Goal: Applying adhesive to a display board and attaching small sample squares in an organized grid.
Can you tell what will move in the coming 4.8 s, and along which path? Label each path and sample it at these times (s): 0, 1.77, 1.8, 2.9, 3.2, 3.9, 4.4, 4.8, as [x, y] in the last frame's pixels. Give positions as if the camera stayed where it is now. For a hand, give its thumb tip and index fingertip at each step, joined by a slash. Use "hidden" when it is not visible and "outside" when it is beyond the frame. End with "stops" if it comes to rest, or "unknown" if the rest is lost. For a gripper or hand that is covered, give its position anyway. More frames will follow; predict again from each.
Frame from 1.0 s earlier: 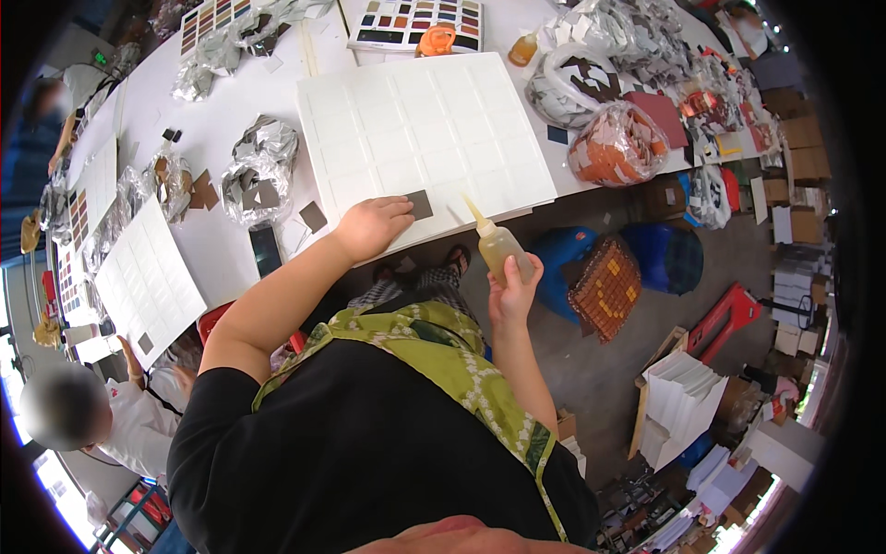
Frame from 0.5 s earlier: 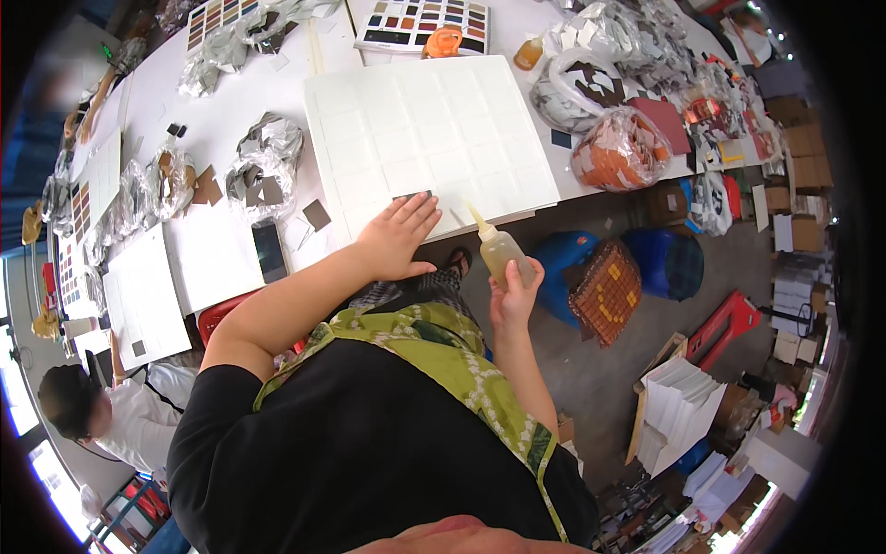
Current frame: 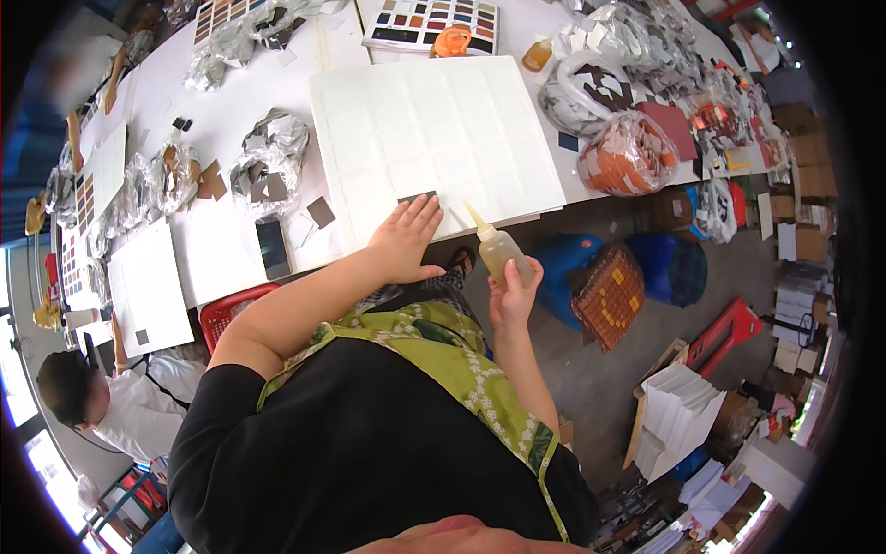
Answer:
glue squeeze bottle: [501, 255] [486, 289] [486, 289] [481, 291] [477, 283] [467, 261] [466, 228] [456, 215]
white gridded display board: [435, 144] [450, 165] [450, 166] [450, 166] [450, 166] [449, 164] stops
dark brown sample square: [418, 199] [458, 227] stops
left hand: [441, 268]/[438, 209] [405, 266]/[415, 272] [405, 266]/[415, 272] [406, 271]/[417, 272] stops
right hand: [513, 262]/[525, 258] [486, 308]/[505, 296] [486, 308]/[506, 295] [479, 306]/[506, 294] [477, 297]/[502, 287] [467, 273]/[494, 260] [466, 244]/[493, 233] [455, 231]/[480, 219]

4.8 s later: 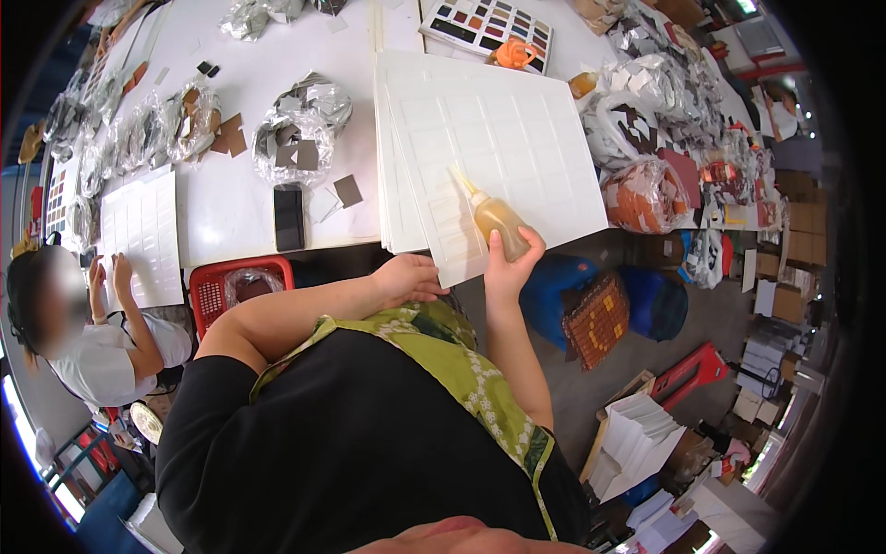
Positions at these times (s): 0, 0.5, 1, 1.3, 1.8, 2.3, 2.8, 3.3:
glue squeeze bottle: [497, 222] [486, 203] [468, 188] [478, 166] [465, 154] [505, 153] [530, 176] [518, 192]
right hand: [493, 236]/[519, 230] [486, 216]/[512, 209] [475, 196]/[501, 188] [480, 176]/[504, 170] [474, 161]/[499, 155] [505, 159]/[528, 156] [526, 182]/[546, 179] [516, 203]/[539, 195]

